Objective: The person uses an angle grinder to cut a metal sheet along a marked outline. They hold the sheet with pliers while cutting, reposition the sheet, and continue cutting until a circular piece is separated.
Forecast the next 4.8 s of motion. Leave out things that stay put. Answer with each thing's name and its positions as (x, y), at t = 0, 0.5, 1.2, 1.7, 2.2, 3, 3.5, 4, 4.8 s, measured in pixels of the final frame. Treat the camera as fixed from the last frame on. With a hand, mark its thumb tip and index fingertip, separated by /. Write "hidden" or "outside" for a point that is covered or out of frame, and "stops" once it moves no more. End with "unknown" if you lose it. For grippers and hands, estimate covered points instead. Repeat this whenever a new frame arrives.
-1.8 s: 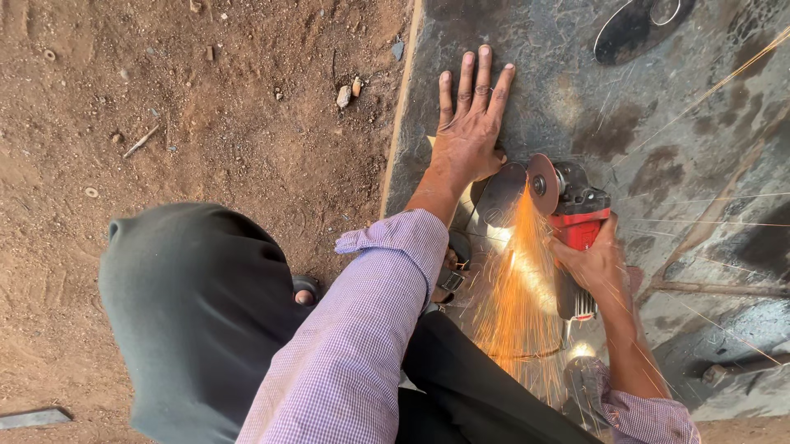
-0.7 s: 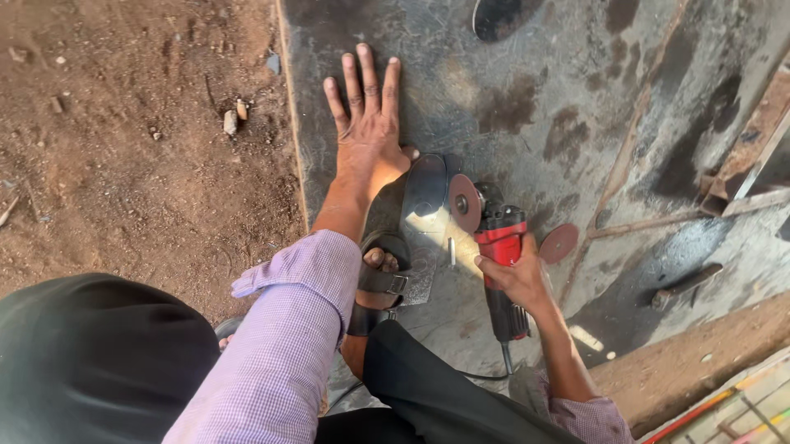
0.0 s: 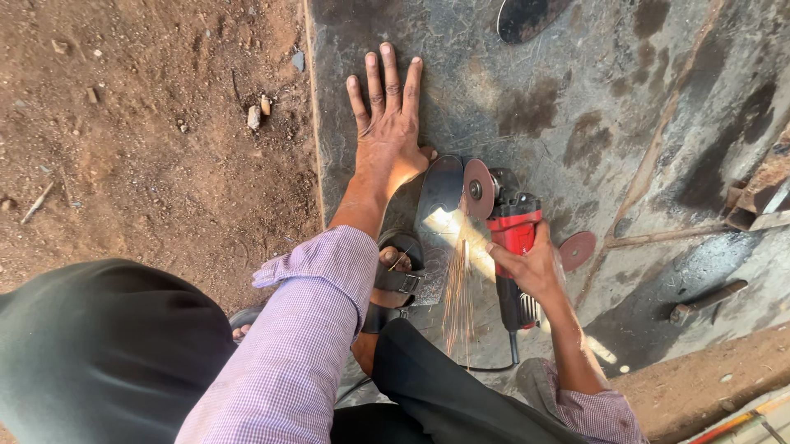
red and black angle grinder: (513, 234) (519, 227) (536, 251) (525, 332) (491, 370) (481, 356) (478, 349) (477, 336) (478, 331)
bluish metal sheet piece with oval outline: (442, 190) (442, 190) (442, 190) (442, 190) (426, 210) (425, 210) (426, 209) (429, 211) (392, 172)
brownish metal sheet with oval outline: (430, 271) (430, 271) (430, 271) (430, 271) (429, 296) (424, 297) (424, 298) (426, 297) (431, 263)
left hand: (445, 154)/(421, 28) (445, 173)/(425, 43) (442, 169)/(410, 41) (435, 166)/(443, 135) (430, 161)/(422, 156) (426, 170)/(422, 164) (429, 170)/(426, 173) (432, 168)/(426, 175) (366, 128)/(365, 125)
right hand: (489, 246)/(525, 224) (493, 236)/(531, 206) (510, 262)/(539, 235) (507, 329)/(524, 321) (476, 368)/(491, 363) (464, 357)/(482, 348) (461, 349)/(478, 341) (459, 342)/(482, 330) (460, 335)/(483, 322)

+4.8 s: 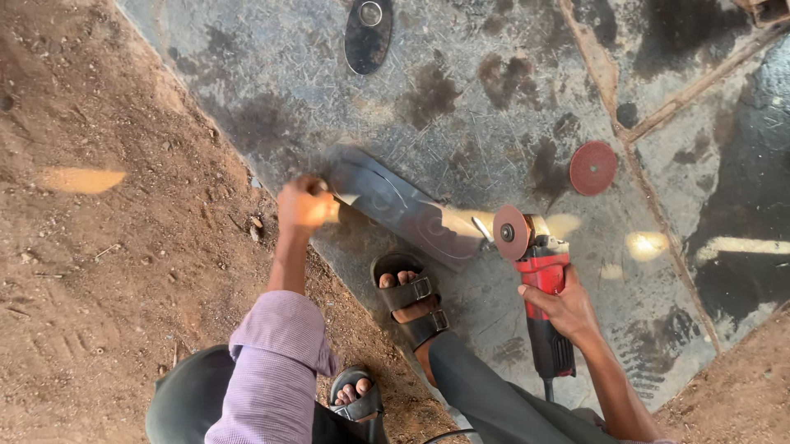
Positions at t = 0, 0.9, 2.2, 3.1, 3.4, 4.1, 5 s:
red and black angle grinder: (543, 276) (495, 229) (484, 219) (496, 232) (499, 236) (498, 228) (491, 220)
bluish metal sheet piece with oval outline: (368, 187) (377, 209) (370, 211) (372, 212) (370, 211) (367, 212) (363, 216)
left hand: (321, 169)/(324, 168) (342, 213)/(324, 201) (340, 215)/(323, 196) (342, 215)/(330, 192) (338, 214)/(329, 189) (334, 211)/(327, 195) (328, 207)/(322, 194)
right hand: (523, 288)/(548, 267) (483, 254)/(508, 211) (473, 245)/(496, 195) (483, 257)/(505, 217) (486, 260)/(510, 225) (484, 251)/(508, 211) (479, 244)/(500, 200)

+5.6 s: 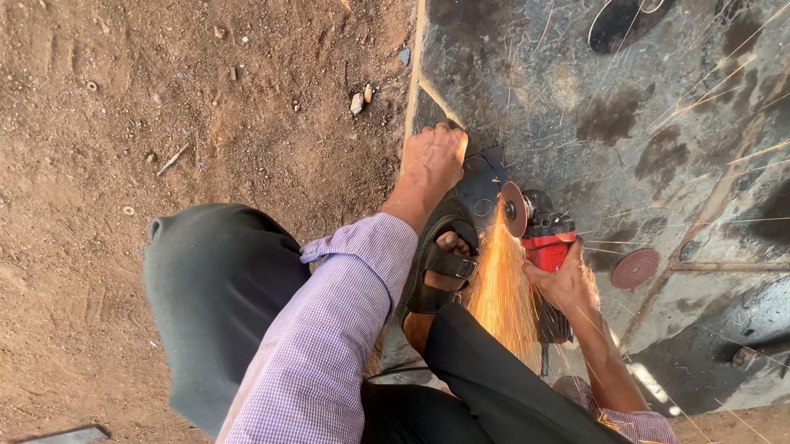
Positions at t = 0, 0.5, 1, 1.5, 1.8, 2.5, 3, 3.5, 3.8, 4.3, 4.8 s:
red and black angle grinder: (548, 253) (550, 246) (547, 272) (539, 276) (539, 272) (536, 273) (540, 264) (542, 260) (551, 273) (536, 296) (541, 301)
left hand: (457, 146)/(461, 135) (455, 146)/(460, 134) (463, 159)/(467, 136) (465, 154)/(469, 131) (468, 155)/(473, 122) (457, 153)/(465, 133) (463, 150)/(467, 132) (465, 138)/(471, 127) (469, 159)/(470, 154) (454, 187)/(445, 160) (462, 172)/(453, 159)
right hand: (523, 262)/(564, 236) (526, 258)/(568, 231) (526, 282)/(558, 261) (519, 284)/(551, 269) (517, 281)/(549, 267) (511, 280)/(547, 264) (516, 273)/(555, 255) (517, 264)/(551, 243) (526, 273)/(555, 255) (515, 301)/(547, 286) (522, 303)/(550, 288)

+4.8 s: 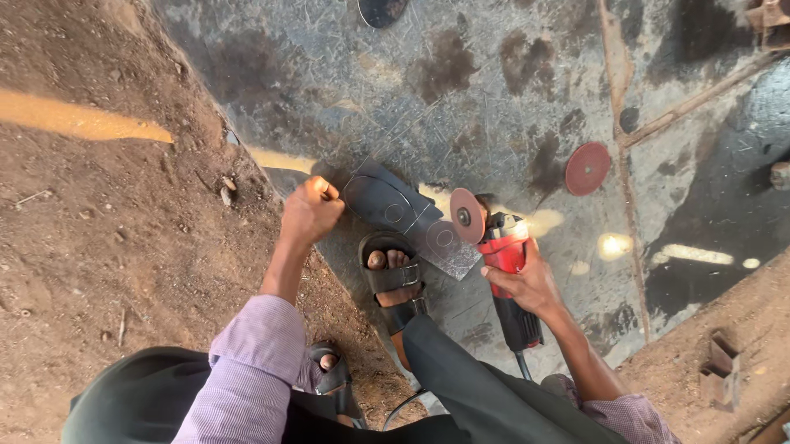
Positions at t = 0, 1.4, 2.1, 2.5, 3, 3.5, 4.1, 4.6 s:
red and black angle grinder: (505, 257) (516, 220) (530, 214) (533, 221) (534, 222) (545, 220) (541, 231) (550, 249)
bluish metal sheet piece with oval outline: (385, 199) (344, 168) (355, 191) (359, 145) (367, 166) (360, 180) (350, 157) (359, 148)
brownish metal sheet with oval outline: (446, 244) (420, 207) (415, 211) (426, 201) (433, 211) (427, 207) (430, 196) (427, 201)
left hand: (348, 194)/(338, 186) (299, 175)/(300, 171) (320, 217)/(327, 216) (325, 127)/(319, 123) (325, 164)/(324, 160) (326, 187)/(335, 183) (317, 143)/(314, 137) (312, 134)/(309, 127)
right hand: (484, 270)/(510, 237) (497, 230)/(519, 209) (512, 225)/(532, 207) (515, 228)/(534, 212) (517, 229)/(537, 215) (526, 222)/(550, 205) (522, 234)/(540, 217) (533, 250)/(553, 237)

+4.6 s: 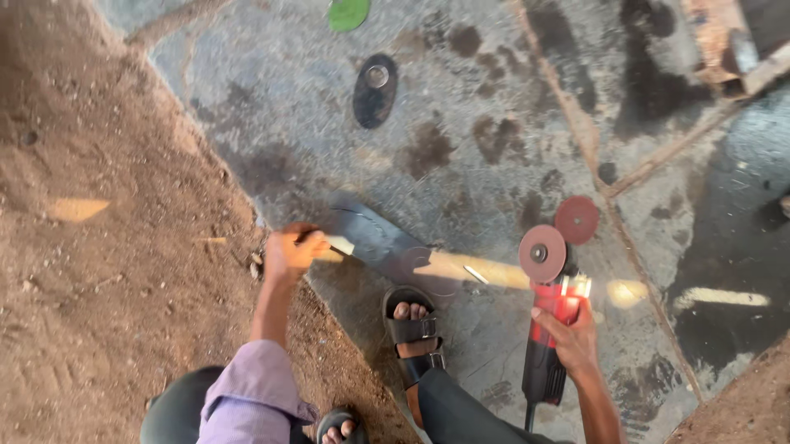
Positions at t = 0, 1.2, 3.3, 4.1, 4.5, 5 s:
red and black angle grinder: (554, 308) (552, 272) hidden (553, 286) (548, 282) (557, 308)
bluish metal sheet piece with oval outline: (364, 232) hidden (353, 223) (363, 221) (348, 219) (359, 252)
brownish metal sheet with oval outline: (426, 271) hidden (402, 232) (422, 256) (410, 256) (417, 260)
right hand: (536, 310)/(556, 296) (518, 269)/(532, 254) unknown

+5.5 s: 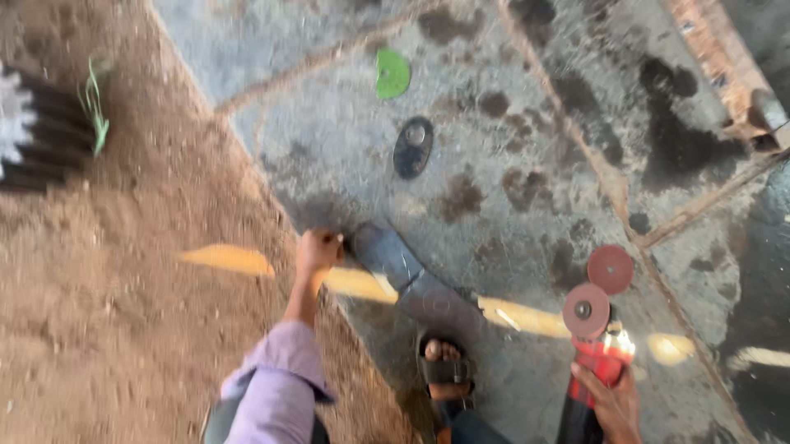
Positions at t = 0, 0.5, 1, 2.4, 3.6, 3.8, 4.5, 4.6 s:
red and black angle grinder: (600, 360) (597, 366) (594, 365) (593, 371) (607, 398) stops
bluish metal sheet piece with oval outline: (386, 254) (385, 260) (412, 273) (318, 204) stops
brownish metal sheet with oval outline: (441, 307) (445, 308) (448, 308) (446, 311) (425, 280) (403, 241) (436, 277) (435, 280)
left hand: (345, 230)/(348, 232) (352, 250)/(350, 246) (419, 285)/(423, 273) (409, 291)/(427, 240) (393, 291)/(395, 254) (395, 282)/(363, 251) (399, 264)/(396, 242) (401, 264)/(397, 248)
right hand: (575, 364)/(600, 348) (577, 367)/(601, 356) (574, 368)/(599, 355) (571, 369)/(592, 353) (583, 392)/(604, 383) (574, 394)/(595, 379) (580, 386)/(605, 377) (582, 379)/(605, 371)

